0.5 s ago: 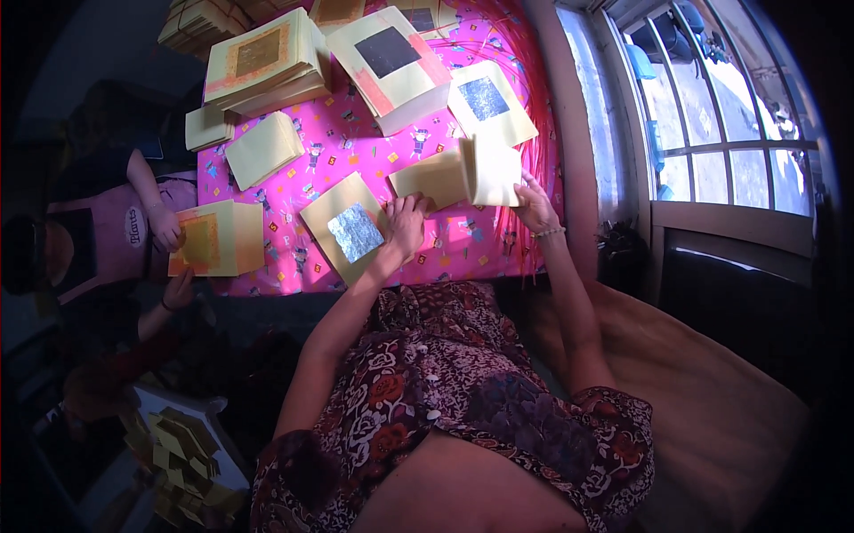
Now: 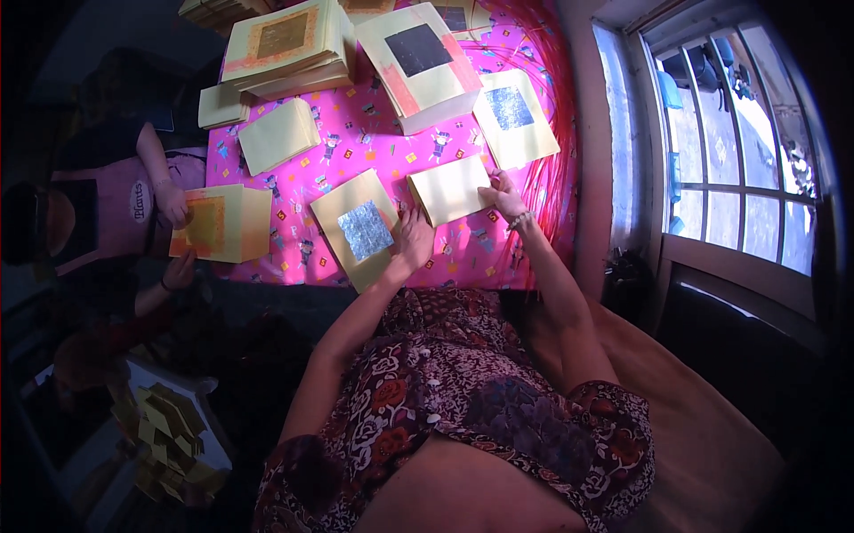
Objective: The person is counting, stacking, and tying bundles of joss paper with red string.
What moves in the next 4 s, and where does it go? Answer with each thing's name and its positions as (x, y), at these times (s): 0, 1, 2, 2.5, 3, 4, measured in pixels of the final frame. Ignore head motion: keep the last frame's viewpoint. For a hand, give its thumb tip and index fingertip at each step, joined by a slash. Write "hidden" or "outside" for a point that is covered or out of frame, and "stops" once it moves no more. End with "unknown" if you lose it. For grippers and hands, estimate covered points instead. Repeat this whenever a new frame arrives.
left hand: (429, 232)/(431, 211) (440, 216)/(442, 209) (440, 220)/(436, 206) (405, 250)/(398, 235) (403, 273)/(395, 253) (402, 269)/(396, 254)
right hand: (480, 189)/(483, 170) (480, 195)/(484, 177) (473, 207)/(472, 191) (474, 195)/(477, 184) (428, 256)/(422, 241) (416, 251)/(418, 246)

